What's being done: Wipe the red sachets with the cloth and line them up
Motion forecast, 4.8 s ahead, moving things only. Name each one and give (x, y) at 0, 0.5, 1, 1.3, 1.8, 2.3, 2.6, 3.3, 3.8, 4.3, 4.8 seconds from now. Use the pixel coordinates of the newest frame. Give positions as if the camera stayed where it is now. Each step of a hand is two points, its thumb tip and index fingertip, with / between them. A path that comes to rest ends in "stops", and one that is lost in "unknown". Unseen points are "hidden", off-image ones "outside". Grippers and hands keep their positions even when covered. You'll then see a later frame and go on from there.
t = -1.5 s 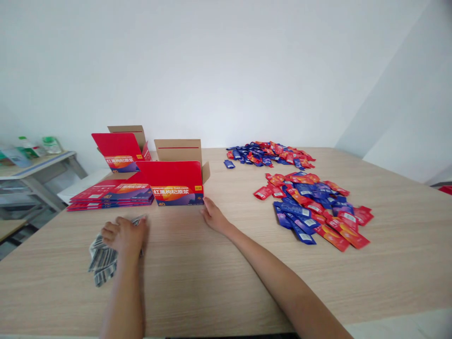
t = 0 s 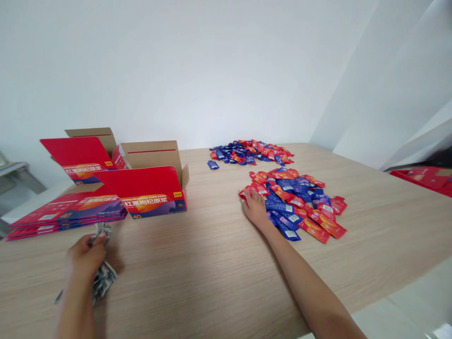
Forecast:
grey striped cloth: hidden (144, 243) (175, 246) (178, 247) (216, 221) (228, 209) (228, 208) (221, 214) (194, 232) (204, 225) (214, 217)
red sachet: (247, 192) (238, 199) (204, 218) (202, 230) (197, 233) (205, 230) (199, 224) (193, 223) (188, 217) (195, 226) (202, 236)
right hand: (244, 200)/(244, 191) (227, 209)/(234, 204) (199, 239)/(197, 238) (196, 222)/(183, 230) (217, 206)/(213, 203) (232, 197)/(228, 194) (234, 192)/(231, 191) (222, 203)/(221, 202) (198, 238)/(190, 233) (209, 225)/(198, 221) (216, 213)/(210, 210)

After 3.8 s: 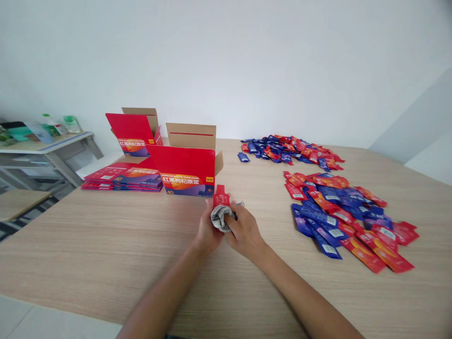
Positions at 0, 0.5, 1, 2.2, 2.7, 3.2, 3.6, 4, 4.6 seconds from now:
grey striped cloth: (223, 218) (234, 213) (245, 208) (226, 225) (226, 226) (231, 224) (234, 225) (241, 224) (231, 219)
red sachet: (221, 202) (227, 212) (233, 223) (221, 205) (223, 208) (225, 211) (223, 209) (221, 207) (225, 217)
right hand: (226, 224)/(219, 217) (238, 214)/(228, 208) (247, 205)/(240, 200) (224, 228)/(225, 228) (226, 223)/(223, 222) (227, 215)/(227, 215) (229, 209)/(233, 219) (237, 204)/(244, 215) (228, 217)/(228, 218)

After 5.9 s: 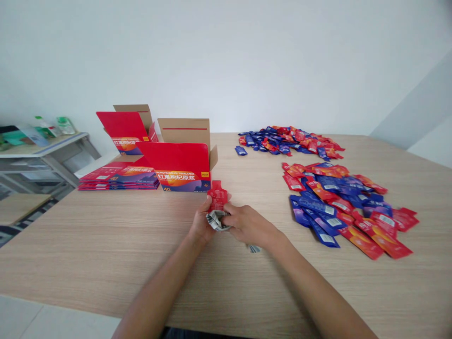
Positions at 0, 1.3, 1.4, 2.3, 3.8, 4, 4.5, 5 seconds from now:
grey striped cloth: (218, 221) (235, 220) (238, 225) (222, 227) (238, 211) (232, 212) (214, 222) (213, 227)
red sachet: (218, 199) (211, 202) (211, 201) (218, 199) (220, 218) (218, 221) (221, 211) (216, 204)
left hand: (212, 194)/(225, 194) (204, 192)/(216, 193) (206, 192)/(215, 193) (219, 199)/(227, 196) (208, 198)/(230, 201) (203, 199)/(228, 201) (201, 198)/(223, 207) (207, 193)/(225, 194)
right hand: (228, 226)/(227, 230) (230, 217)/(231, 223) (228, 217)/(233, 223) (215, 227)/(213, 226) (232, 200)/(232, 201) (229, 208)/(227, 207) (218, 225)/(214, 225) (221, 231)/(215, 234)

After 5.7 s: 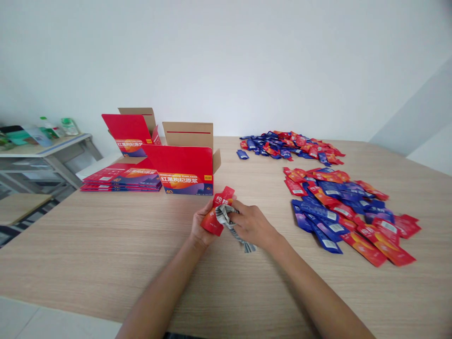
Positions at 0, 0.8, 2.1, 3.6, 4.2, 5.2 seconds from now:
grey striped cloth: (230, 222) (250, 221) (252, 219) (230, 219) (224, 210) (224, 216)
red sachet: (216, 213) (209, 210) (186, 212) stops
red sachet: (295, 187) (295, 187) (293, 186) (231, 199) (231, 184) (234, 224)
left hand: (213, 200)/(226, 196) (213, 200)/(212, 192) (259, 251)/(256, 218) (215, 197)/(225, 193) (215, 199)/(227, 192) (221, 202)/(233, 199)
right hand: (231, 220)/(227, 222) (243, 198)/(247, 208) (283, 194)/(292, 188) (234, 206)/(238, 195) (223, 218)/(227, 184) (230, 207)/(225, 186)

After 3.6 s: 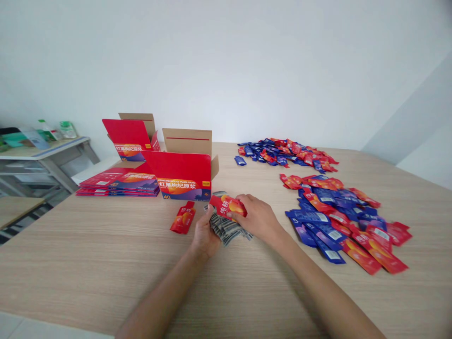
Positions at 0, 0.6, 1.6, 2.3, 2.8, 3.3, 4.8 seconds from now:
grey striped cloth: (227, 226) (221, 217) (222, 223) (237, 237) (224, 226) (228, 231) (237, 237)
red sachet: (229, 206) (229, 192) (231, 231) (242, 221) (238, 227) (237, 222) (241, 211)
left hand: (212, 204)/(223, 200) (212, 205)/(224, 199) (219, 209)/(231, 206) (226, 213)/(237, 211) (220, 209)/(230, 206) (222, 211)/(234, 208) (229, 215)/(238, 212)
right hand: (231, 212)/(235, 202) (221, 225)/(225, 191) (227, 214)/(223, 192) (235, 203)/(238, 189) (226, 216)/(226, 196) (232, 205)/(235, 187) (233, 203)/(237, 192)

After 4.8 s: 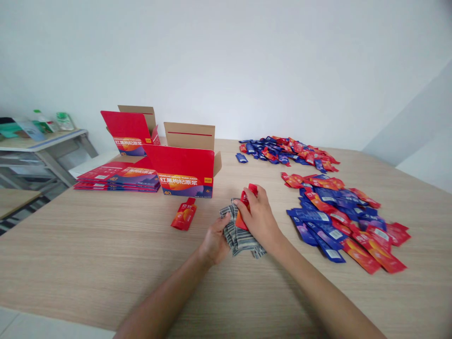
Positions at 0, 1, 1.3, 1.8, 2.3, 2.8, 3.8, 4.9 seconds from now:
grey striped cloth: (239, 234) (248, 237) (245, 238) (233, 232) (223, 225) (221, 214) stops
red sachet: (245, 208) (254, 200) (244, 207) (235, 198) (224, 199) (230, 205) (228, 203) (225, 210)
left hand: (231, 212)/(240, 209) (239, 219)/(248, 217) (235, 214)/(246, 211) (224, 210)/(235, 207) (215, 205)/(229, 199) (207, 201)/(220, 200) (211, 200)/(225, 196) (210, 200)/(223, 196)
right hand: (236, 200)/(239, 189) (247, 192)/(251, 178) (248, 196)/(243, 182) (231, 208)/(234, 195) (222, 216)/(225, 199) (237, 223)/(221, 202) (230, 213)/(223, 198) (227, 217)/(219, 203)

